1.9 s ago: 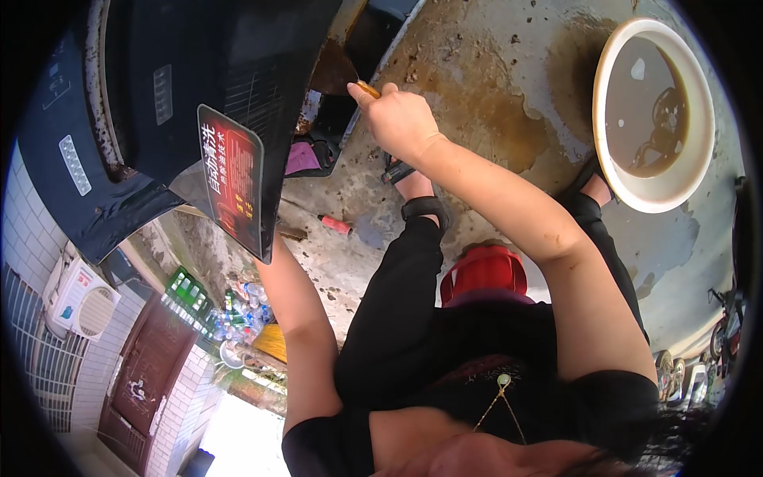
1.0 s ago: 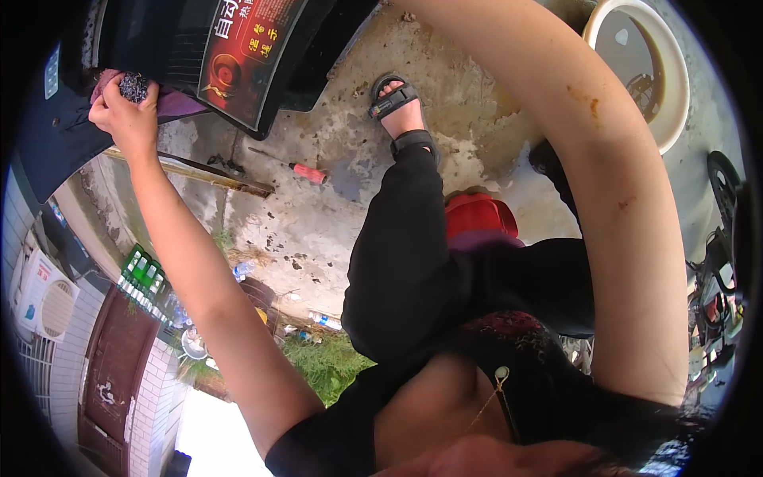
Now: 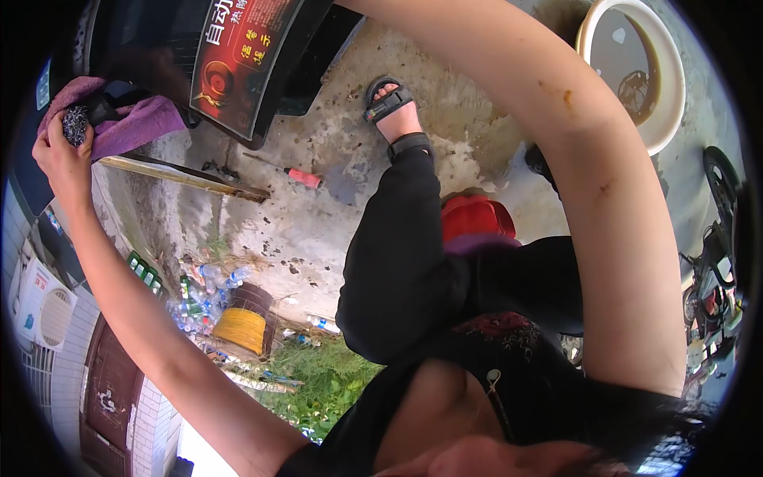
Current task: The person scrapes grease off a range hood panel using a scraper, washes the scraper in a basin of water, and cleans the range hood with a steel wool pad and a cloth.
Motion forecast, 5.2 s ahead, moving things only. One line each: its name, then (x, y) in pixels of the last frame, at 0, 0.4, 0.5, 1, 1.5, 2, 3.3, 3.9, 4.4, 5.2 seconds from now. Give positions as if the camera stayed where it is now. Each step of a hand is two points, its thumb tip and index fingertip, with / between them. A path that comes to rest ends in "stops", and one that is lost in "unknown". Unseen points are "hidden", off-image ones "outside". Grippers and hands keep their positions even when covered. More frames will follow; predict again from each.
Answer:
steel wool pad and purple cloth bunch: (101, 122) (103, 120) (103, 120) (104, 119) (110, 112) (116, 108) (86, 131) (82, 128) stops
left hand: (83, 121)/(65, 104) (78, 124)/(64, 105) (77, 123)/(63, 104) (82, 117)/(67, 97) (86, 109)/(71, 90) (90, 100)/(76, 77) (61, 131)/(38, 125) unknown
right hand: outside outside outside outside outside/(276, 0) (333, 10)/(327, 6) (344, 46)/(339, 42) (308, 61)/(310, 57) (368, 13)/(364, 10) (390, 5)/(386, 3)

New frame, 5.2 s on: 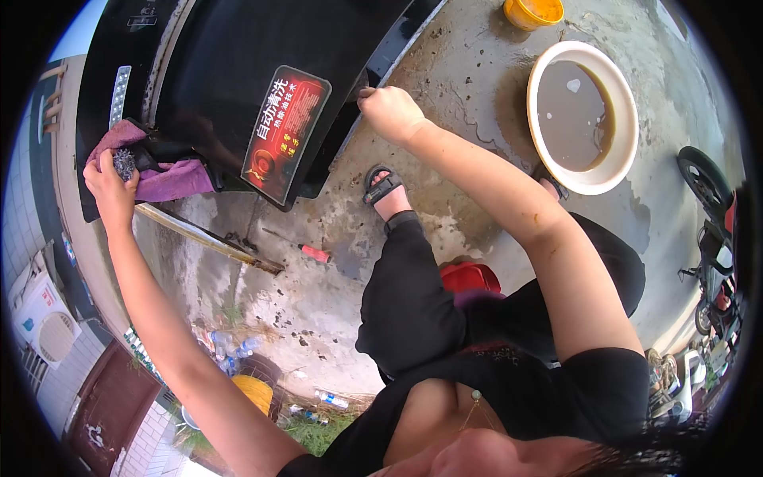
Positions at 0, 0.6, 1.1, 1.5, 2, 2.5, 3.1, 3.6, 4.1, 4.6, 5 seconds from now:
metal scraper with wooden handle: (364, 89) (351, 111) (353, 99) (356, 100) (584, 129) (587, 149) (601, 148) (350, 126) (325, 129) (288, 177) (276, 174)
steel wool pad and purple cloth bunch: (143, 167) (144, 166) (144, 167) (142, 164) (152, 209) (207, 310) (221, 364) (198, 364) (175, 322) (168, 315) (168, 308)
left hand: (127, 168)/(107, 145) (129, 169)/(109, 146) (129, 165)/(108, 145) (130, 164)/(110, 144) (141, 218)/(115, 225) (183, 313)/(159, 329) (206, 371)/(193, 386) (178, 375)/(179, 375) (162, 326)/(164, 320) (156, 316)/(159, 312) (152, 309)/(152, 308)
right hand: (373, 108)/(371, 107) (359, 131)/(354, 123) (375, 121)/(354, 104) (371, 114)/(361, 88) (599, 158)/(603, 144) (591, 168)/(594, 165) (600, 174)/(606, 171) (360, 141)/(352, 115) (350, 156)/(340, 130) (290, 189)/(290, 173) (283, 186)/(285, 173)

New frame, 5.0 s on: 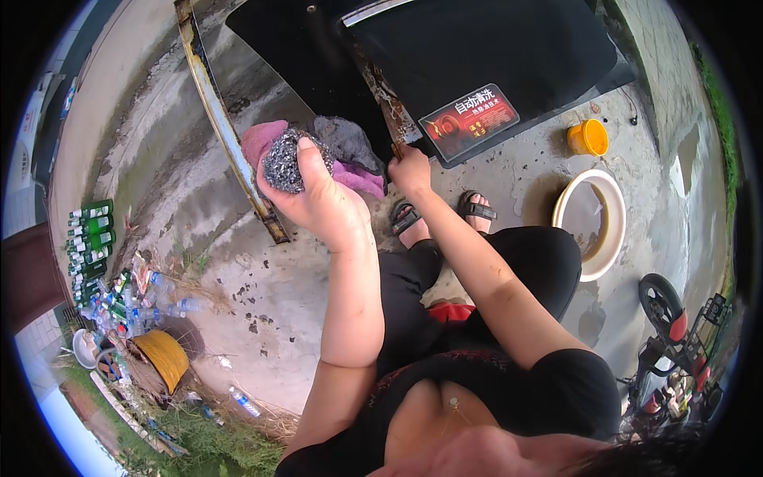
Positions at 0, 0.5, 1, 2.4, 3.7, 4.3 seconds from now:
metal scraper with wooden handle: (395, 145) (398, 142) (407, 146) (401, 135) (413, 155) (398, 153)
steel wool pad and purple cloth bunch: (310, 157) (311, 177) (318, 143) (317, 149) (315, 149) (324, 144)
left hand: (297, 141)/(268, 147) (311, 160)/(278, 160) (318, 124)/(283, 127) (316, 129)/(283, 133) (344, 142)/(305, 142) (341, 126)/(304, 129)
right hand: (397, 158)/(399, 150) (400, 159)/(402, 153) (411, 158)/(413, 132) (400, 148)/(403, 139) (413, 167)/(414, 149) (401, 168)/(402, 150)

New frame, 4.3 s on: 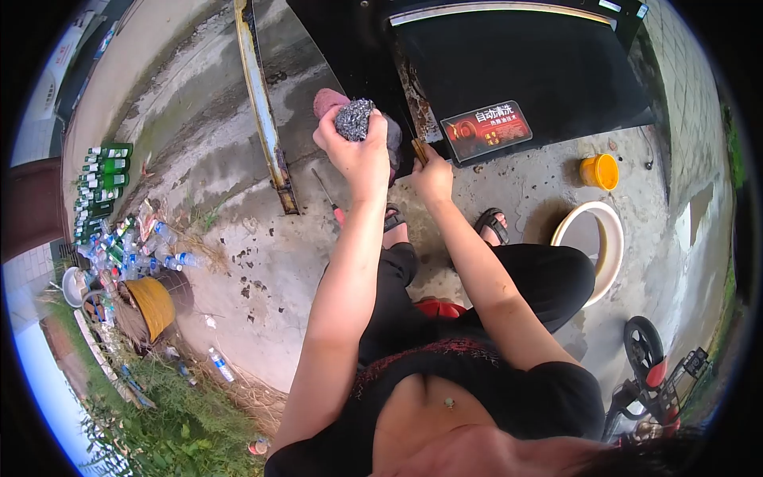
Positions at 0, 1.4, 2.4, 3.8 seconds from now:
metal scraper with wooden handle: (417, 148) (459, 164) hidden hidden
steel wool pad and purple cloth bunch: (355, 123) (334, 133) (308, 151) (325, 143)
left hand: (373, 111)/(340, 107) (357, 125)/(326, 120) (330, 145)/(285, 148) (360, 129)/(314, 130)
right hand: (417, 162)/(422, 145) (456, 160)/(462, 151) unknown

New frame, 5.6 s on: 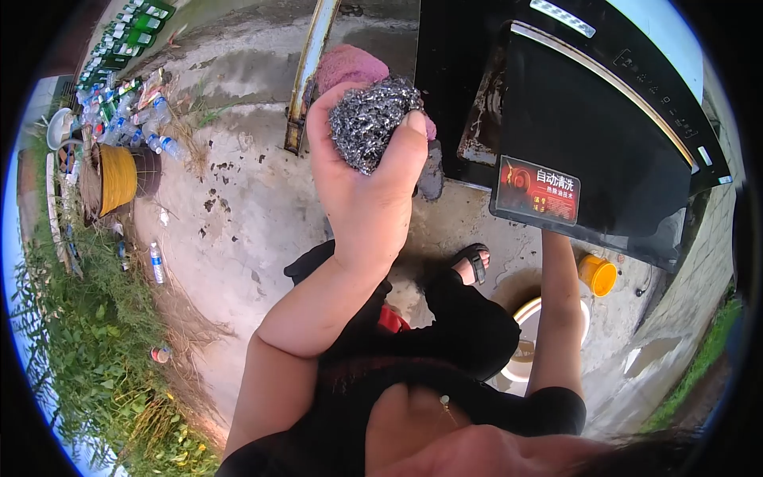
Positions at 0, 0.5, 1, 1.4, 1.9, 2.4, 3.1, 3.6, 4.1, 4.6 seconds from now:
metal scraper with wooden handle: hidden hidden hidden hidden (470, 159) (474, 123) hidden hidden hidden hidden
steel wool pad and purple cloth bunch: (372, 117) (380, 136) (385, 103) (396, 118) (344, 104) (328, 144) (309, 139) (313, 107) (345, 106) (383, 106)
left hand: (416, 114)/(359, 84) (418, 128)/(362, 98) (424, 105)/(371, 76) (434, 115)/(380, 85) (383, 100)/(341, 84) (347, 122)/(311, 106) (315, 115)/(287, 95) (334, 105)/(294, 85) (377, 109)/(334, 85) (422, 114)/(376, 81)

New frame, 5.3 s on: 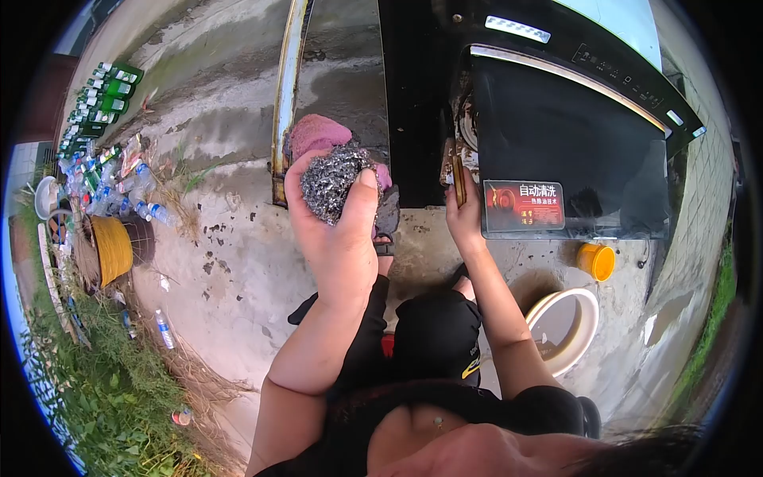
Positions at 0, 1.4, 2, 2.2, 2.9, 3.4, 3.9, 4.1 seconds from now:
metal scraper with wooden handle: (457, 171) (465, 126) (462, 114) (467, 112) (446, 270) (445, 270) (456, 272) (441, 264)
steel wool pad and purple cloth bunch: (335, 175) (339, 193) (333, 196) (335, 190) (426, 172) (450, 233) (416, 210) (432, 210)
left hand: (367, 173)/(325, 153) (357, 174)/(322, 151) (347, 174)/(312, 151) (349, 167)/(315, 145) (436, 178)/(431, 152) (455, 243)/(456, 222) (425, 197)/(423, 186) (442, 216)/(441, 203)
right hand: (457, 185)/(468, 165) (454, 158)/(458, 148) (446, 148)/(454, 140) (453, 149)/(460, 136) (442, 314)/(459, 282) (434, 286)/(444, 261) (452, 306)/(463, 283) (443, 293)/(451, 270)

